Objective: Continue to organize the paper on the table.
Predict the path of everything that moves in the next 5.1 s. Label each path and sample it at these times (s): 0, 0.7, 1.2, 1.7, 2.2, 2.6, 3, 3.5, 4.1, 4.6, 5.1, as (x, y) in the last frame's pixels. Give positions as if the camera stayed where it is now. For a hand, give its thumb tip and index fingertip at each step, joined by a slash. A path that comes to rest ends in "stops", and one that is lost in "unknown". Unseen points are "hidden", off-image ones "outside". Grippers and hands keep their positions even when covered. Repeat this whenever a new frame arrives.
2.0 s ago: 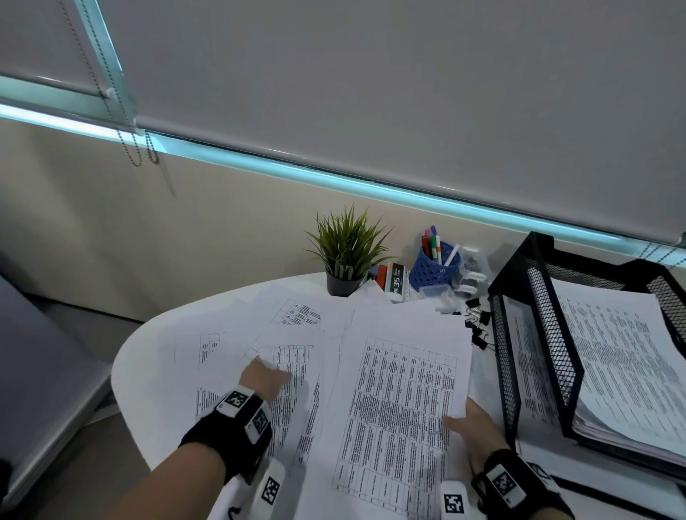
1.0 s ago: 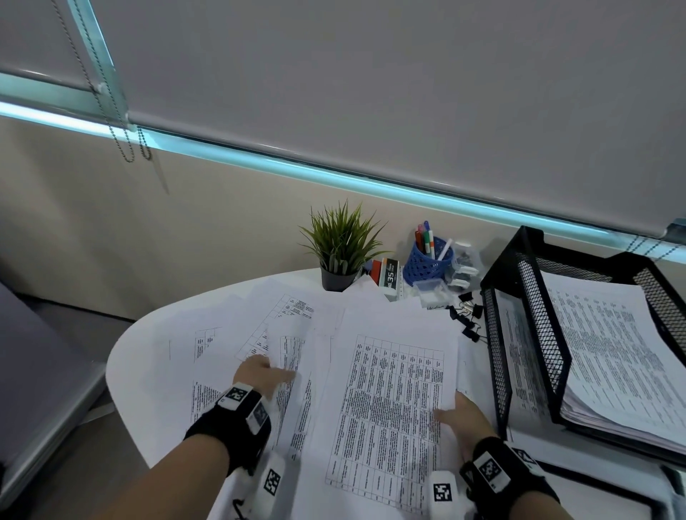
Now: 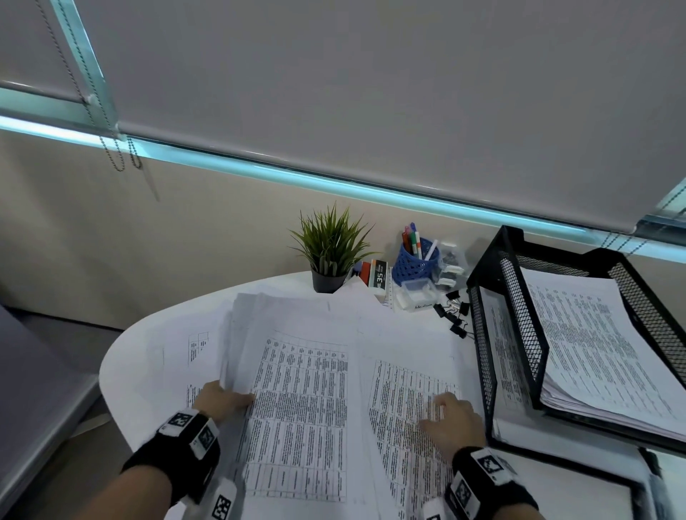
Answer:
thick stack of printed papers: (298, 407) (291, 412) (294, 413) (298, 406) (316, 406) (336, 402) (343, 407) (344, 408) (332, 402) (332, 389) (373, 308)
left hand: (252, 398)/(228, 396) (238, 413)/(222, 404) (242, 408)/(224, 399) (247, 402)/(233, 391) (269, 396)/(243, 382) (269, 380)/(251, 383) (277, 377)/(254, 382) (279, 379)/(253, 383) (303, 398)/(290, 387) (304, 402)/(290, 384) (317, 331)/(317, 290)
right hand: (417, 419)/(432, 400) (425, 457)/(483, 419) (450, 433)/(451, 430) (525, 361)/(510, 355) (529, 308)/(524, 300) (435, 392)/(448, 383) (438, 421)/(441, 421) (479, 422)/(475, 411) (380, 424)/(389, 397) (378, 405)/(414, 384) (413, 338)/(431, 301)

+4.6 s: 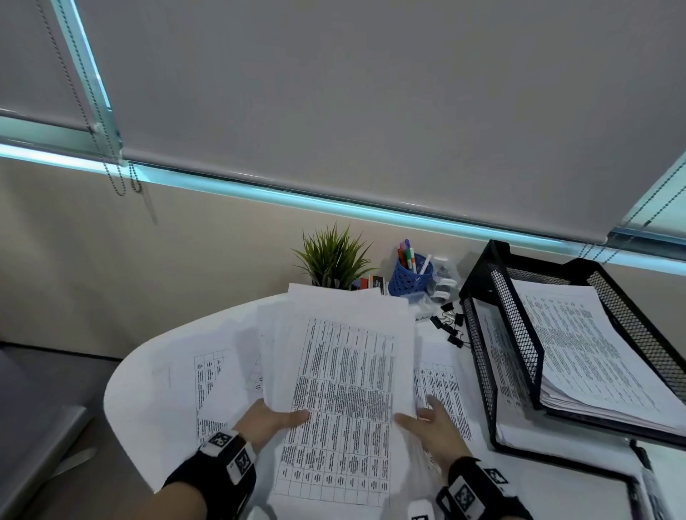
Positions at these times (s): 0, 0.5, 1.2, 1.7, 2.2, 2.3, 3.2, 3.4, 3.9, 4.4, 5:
thick stack of printed papers: (343, 402) (388, 319) (381, 337) (387, 328) (385, 326) (383, 325) (388, 328) (389, 332) (392, 332) (388, 332) (391, 339)
left hand: (319, 416)/(301, 400) (339, 342)/(331, 305) (353, 326)/(336, 301) (356, 308)/(347, 290) (355, 301)/(348, 282) (355, 301)/(353, 288) (362, 295)/(342, 268) (359, 274)/(341, 262) (332, 221)/(324, 218) (353, 313)/(347, 298) (350, 351)/(344, 332)
right hand: (389, 415)/(419, 393) (428, 345)/(439, 310) (437, 352)/(433, 312) (438, 314)/(446, 295) (505, 246)/(474, 296) (484, 247)/(462, 283) (436, 317)/(444, 299) (428, 317)/(441, 301) (432, 305)/(443, 298) (427, 314)/(442, 287) (428, 330)/(444, 303)

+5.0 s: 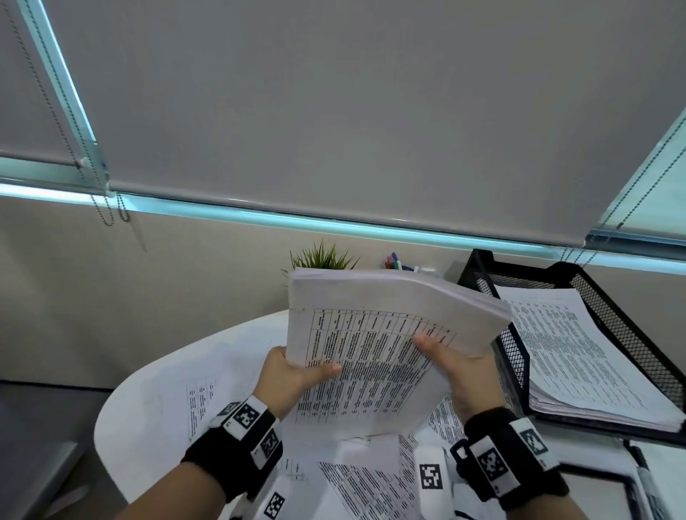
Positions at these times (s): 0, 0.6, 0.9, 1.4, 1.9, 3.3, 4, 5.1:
thick stack of printed papers: (377, 354) (373, 362) (398, 396) (424, 402) (422, 402) (394, 417) (384, 355) (364, 389)
left hand: (339, 369)/(332, 350) (329, 379)/(323, 375) (254, 412)/(214, 402) (243, 427)/(220, 417) (248, 387)/(247, 381) (334, 403)/(315, 401) (346, 341)/(333, 315) (333, 373)/(329, 350)
right hand: (411, 343)/(427, 316) (399, 385)/(410, 380) (424, 415)/(427, 411) (441, 428)/(454, 419) (453, 410)/(461, 404) (426, 434)/(450, 423) (425, 368)/(433, 345) (385, 397)/(398, 375)

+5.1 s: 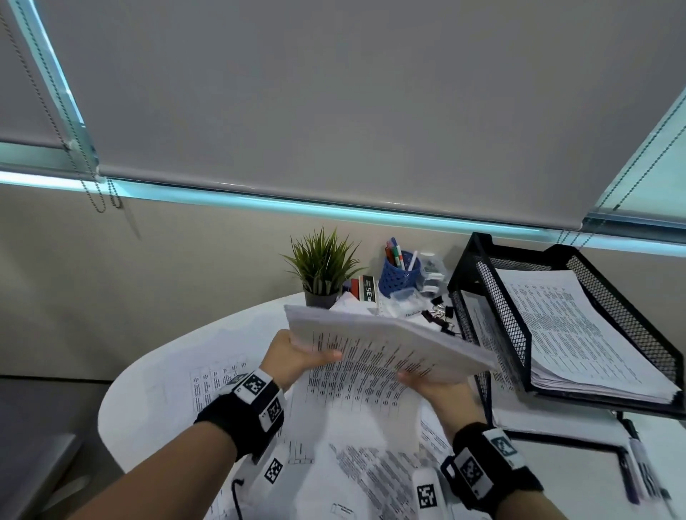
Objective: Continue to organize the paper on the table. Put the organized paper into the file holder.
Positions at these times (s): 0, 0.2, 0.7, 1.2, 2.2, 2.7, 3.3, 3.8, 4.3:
thick stack of printed papers: (373, 370) (376, 345) (383, 345) (394, 383) outside outside outside (482, 381) (482, 381)
loose bunch of printed papers: hidden hidden hidden hidden (350, 431) (350, 431) (350, 431) (350, 431) (378, 452)
left hand: (341, 355)/(337, 333) (345, 330)/(338, 313) (346, 375)/(322, 359) (356, 375)/(341, 372) (483, 476)/(485, 443) (514, 448)/(502, 414) (512, 410)/(500, 403) (452, 424)/(445, 414) (329, 465)/(334, 421)
right hand: (393, 377)/(405, 356) (406, 356)/(423, 332) (389, 394)/(411, 375) (416, 393)/(428, 372) (561, 422)/(566, 410) (623, 467)/(604, 438) (604, 433)/(624, 441) (563, 460)/(581, 471) (449, 469)/(455, 429)

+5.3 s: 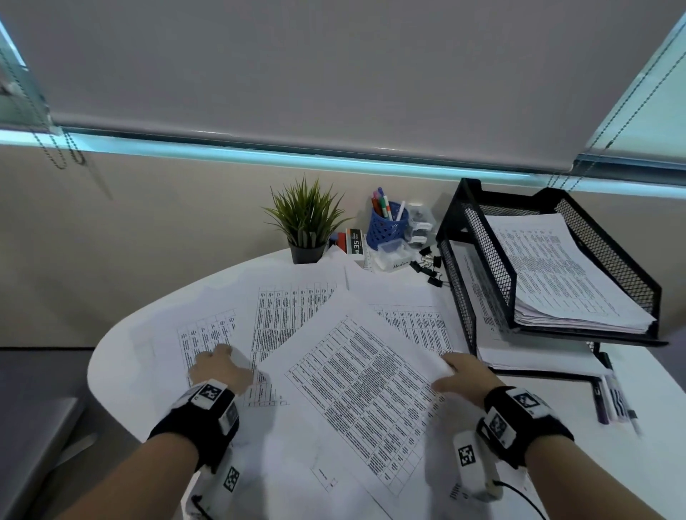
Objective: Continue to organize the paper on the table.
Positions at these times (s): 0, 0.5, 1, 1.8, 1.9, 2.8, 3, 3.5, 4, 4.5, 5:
loose bunch of printed papers: (362, 395) (409, 313) (371, 334) (350, 339) (350, 345) (329, 362) (327, 363) (282, 360) (288, 357) (301, 367) (302, 366)
left hand: (246, 377)/(227, 352) (257, 372)/(234, 340) (260, 361)/(222, 340) (216, 364)/(166, 358) (209, 361)/(161, 362) (276, 370)/(260, 368) (270, 378)/(256, 367) (220, 369)/(202, 366) (229, 373)/(211, 372) (243, 378)/(224, 380) (243, 376)/(225, 377)
right hand: (432, 386)/(436, 378) (462, 345)/(460, 329) (421, 381)/(414, 374) (381, 384)/(382, 379) (383, 387)/(386, 383) (363, 408)/(374, 393) (363, 368)/(376, 376) (405, 387)/(468, 356) (408, 390)/(463, 372) (408, 390)/(456, 365) (369, 384)/(396, 363)

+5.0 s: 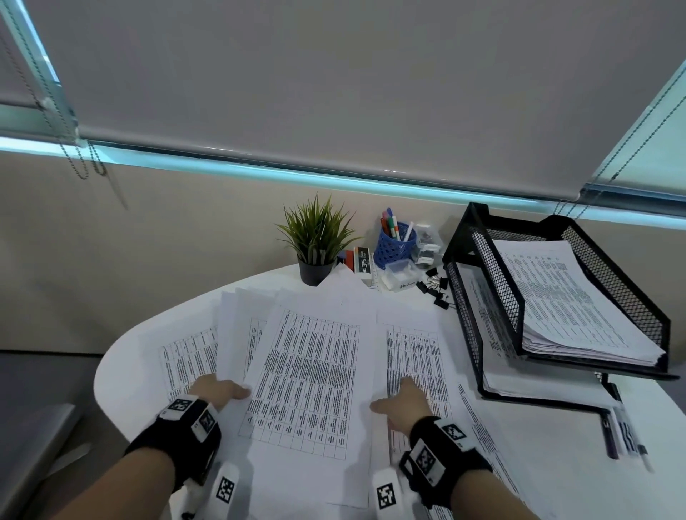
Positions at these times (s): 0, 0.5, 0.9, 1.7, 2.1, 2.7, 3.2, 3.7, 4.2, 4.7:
loose bunch of printed papers: (305, 384) (322, 384) (350, 378) (395, 366) (391, 367) (370, 373) (347, 379) (351, 377) (319, 379) (317, 381)
left hand: (247, 392)/(229, 392) (270, 414)/(261, 404) (294, 384)/(287, 384) (205, 378)/(156, 349) (201, 353)/(206, 355) (280, 354)/(267, 353) (316, 376)/(306, 358) (315, 388)/(294, 385) (272, 399)/(244, 393) (271, 403)/(245, 401)
right hand: (373, 405)/(400, 384) (383, 379)/(384, 383) (388, 407)/(393, 394) (427, 391)/(431, 388) (429, 386)/(443, 378) (413, 398)/(413, 386) (389, 415)/(381, 395) (392, 409)/(387, 389) (445, 455)/(486, 422) (454, 460)/(505, 443)

